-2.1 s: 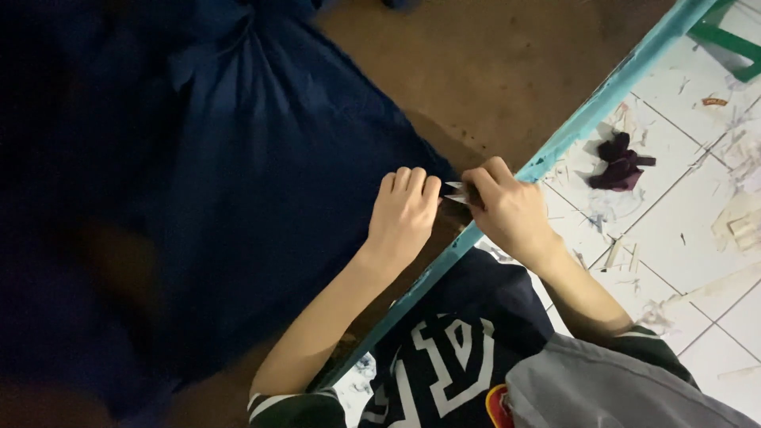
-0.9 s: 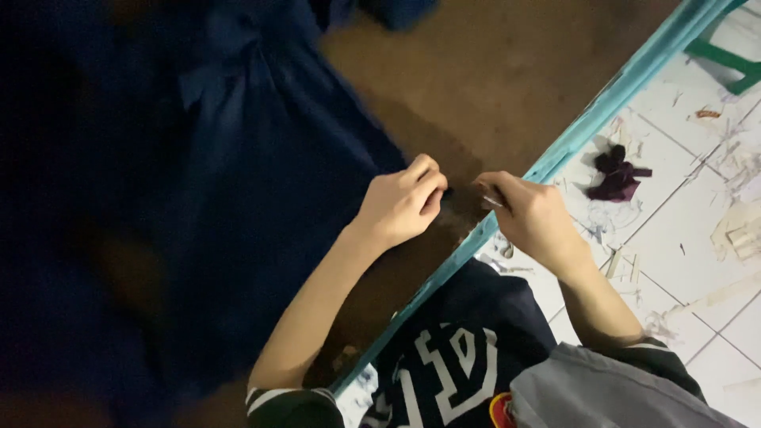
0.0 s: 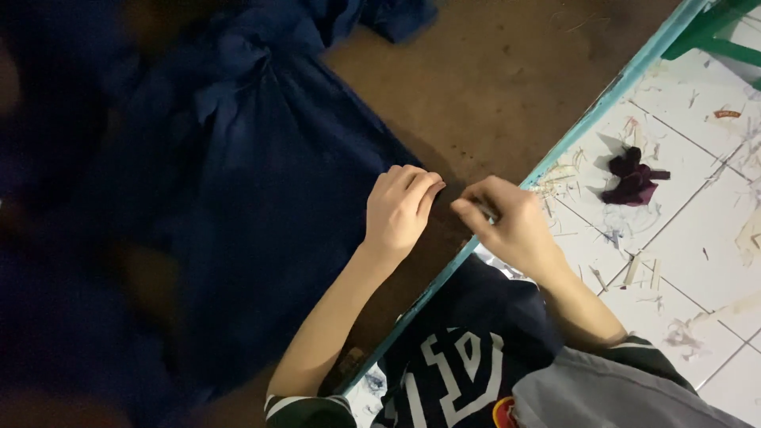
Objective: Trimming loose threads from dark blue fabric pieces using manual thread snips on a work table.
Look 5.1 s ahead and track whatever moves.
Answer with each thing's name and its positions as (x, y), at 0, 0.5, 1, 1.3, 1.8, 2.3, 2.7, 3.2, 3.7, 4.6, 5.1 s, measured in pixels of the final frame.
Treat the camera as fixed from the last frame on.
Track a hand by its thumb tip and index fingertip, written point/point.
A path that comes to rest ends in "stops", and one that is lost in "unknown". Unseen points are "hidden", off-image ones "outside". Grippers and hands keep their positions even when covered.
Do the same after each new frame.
metal thread snips: (485, 210) (460, 204) (454, 204) (475, 215) (455, 217) (458, 218) (460, 214) (464, 210) (503, 201) (492, 211) (460, 220)
left hand: (440, 183)/(439, 185) (435, 189)/(436, 190) (430, 191)/(434, 196) (427, 190)/(427, 196) (437, 193)/(433, 201) (445, 195)/(441, 200) (543, 238)/(566, 229) (435, 197)/(441, 171) (439, 233)/(434, 225) (444, 203)/(437, 208) (445, 202)/(435, 204)
right hand: (457, 203)/(466, 195) (444, 207)/(444, 194) (450, 212)/(438, 206) (467, 234)/(473, 204) (447, 233)/(454, 219) (452, 229)/(456, 222) (634, 210)/(651, 194) (465, 218)/(457, 184) (484, 202)/(481, 209) (483, 230)/(491, 210) (457, 227)/(464, 231)

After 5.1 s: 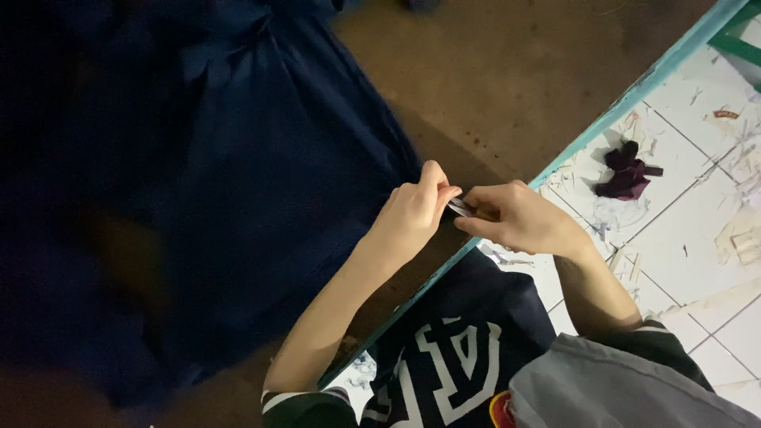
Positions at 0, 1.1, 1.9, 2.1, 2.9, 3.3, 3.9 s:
metal thread snips: (467, 210) (567, 204) (634, 191) (548, 219) (542, 224) (539, 227) (523, 234)
dark blue long-sleeved shirt: (266, 178) (265, 175) (262, 172) (263, 170) (282, 191) (288, 194) (267, 185)
left hand: (454, 191)/(443, 192) (443, 190)/(443, 185) (387, 157)/(393, 170) (381, 158)/(387, 167) (211, 366)/(163, 369) (211, 377)/(182, 374) (196, 393)/(176, 395)
right hand: (463, 217)/(469, 222) (546, 208)/(546, 187) (629, 192)/(625, 196) (533, 214)/(544, 197) (681, 169)/(699, 166) (550, 212)/(540, 211) (506, 238)/(502, 232)

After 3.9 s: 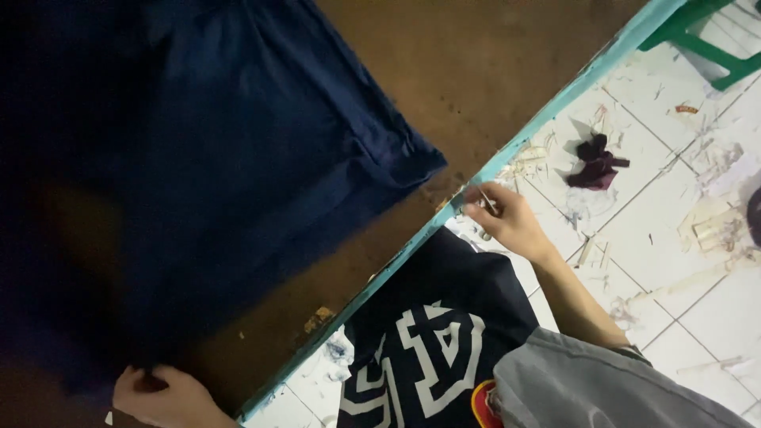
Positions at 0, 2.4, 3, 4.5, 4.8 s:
metal thread snips: (489, 201) outside (285, 79) (299, 43) (304, 38)
dark blue long-sleeved shirt: (232, 155) (271, 155) (242, 158) (234, 146) (229, 147)
left hand: (151, 369)/(128, 370) (190, 383)/(163, 382) (274, 87)/(258, 54) (289, 85)/(287, 79) (278, 79)/(282, 72)
right hand: (472, 204)/(469, 200) outside (278, 89)/(290, 94) (282, 73)/(287, 74) (281, 60)/(293, 46)

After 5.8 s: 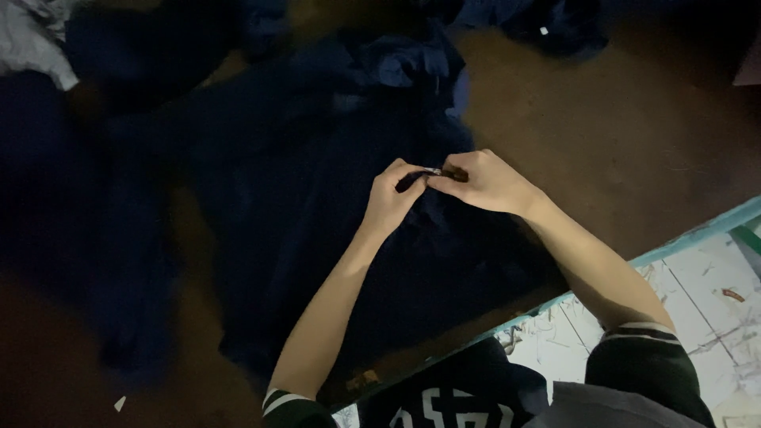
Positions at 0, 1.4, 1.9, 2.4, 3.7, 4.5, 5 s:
metal thread snips: (446, 174) (438, 158) (655, 218) hidden (425, 158) (408, 161) (412, 160)
dark blue long-sleeved shirt: (347, 200) (346, 200) (350, 203) (336, 212) (339, 208) (336, 214) (338, 215)
left hand: (429, 176)/(432, 173) (439, 194)/(442, 194) (433, 204)/(438, 199) (444, 254)/(426, 210) (358, 158)/(376, 144) (352, 150)/(373, 142) (374, 166)/(373, 148)
right hand: (430, 181)/(451, 190) (436, 164)/(440, 152) (624, 218)/(639, 240) (590, 179)/(588, 164) (411, 157)/(417, 168) (388, 175)/(385, 166) (392, 174)/(390, 160)

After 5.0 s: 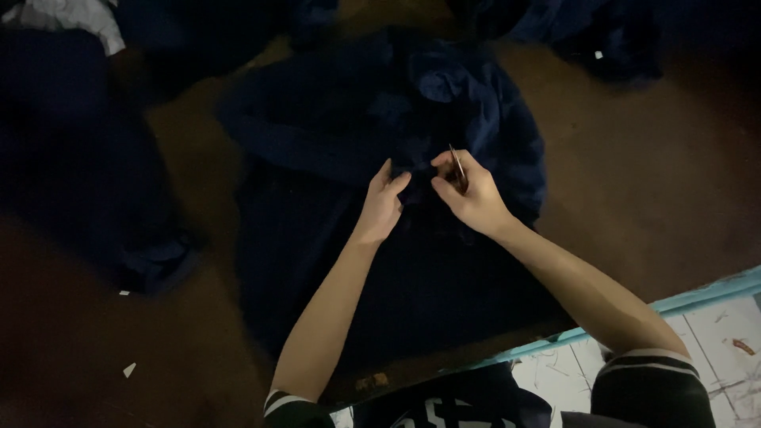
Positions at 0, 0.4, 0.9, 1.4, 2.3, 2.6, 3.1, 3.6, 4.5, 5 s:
metal thread snips: (458, 169) (462, 163) (463, 161) (476, 150) (459, 164) (460, 163) (461, 164) (476, 165) (472, 156) (464, 178)
left hand: (416, 170)/(415, 151) (424, 172)/(421, 157) (422, 170)/(421, 162) (433, 176)/(433, 176) (423, 169)/(425, 167) (424, 170)/(426, 168) (414, 164)/(415, 156) (418, 181)/(421, 146) (404, 159)/(398, 163) (435, 180)/(438, 171)
right hand: (435, 180)/(435, 165) (440, 166)/(441, 166) (438, 166)/(439, 166) (459, 149)/(452, 164) (445, 162)/(449, 178) (447, 160)/(447, 179) (444, 169)/(447, 171) (457, 161)/(454, 168) (450, 161)/(449, 167) (439, 174)/(444, 179)

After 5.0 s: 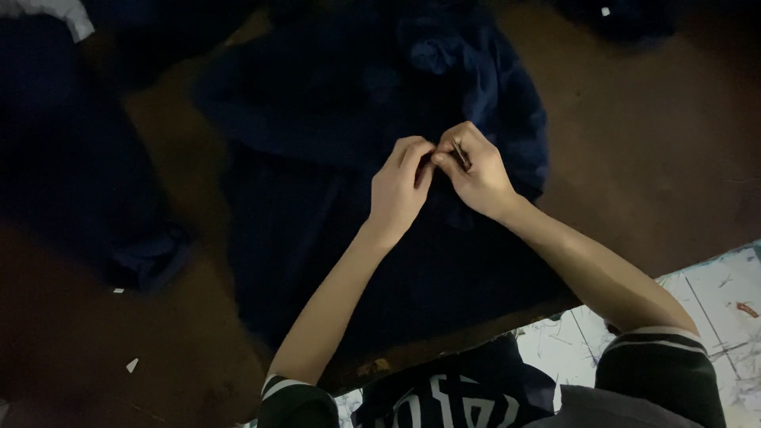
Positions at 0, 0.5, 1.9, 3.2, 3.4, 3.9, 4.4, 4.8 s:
metal thread snips: (460, 156) (437, 160) (438, 159) (445, 153) (447, 152) (437, 152) (434, 161) (439, 151)
left hand: (430, 159)/(433, 150) (398, 142)/(403, 140) (418, 147)/(417, 147) (422, 154)/(426, 146) (423, 155)/(424, 150) (411, 147)/(413, 147) (416, 148)/(419, 147) (364, 135)/(369, 139)

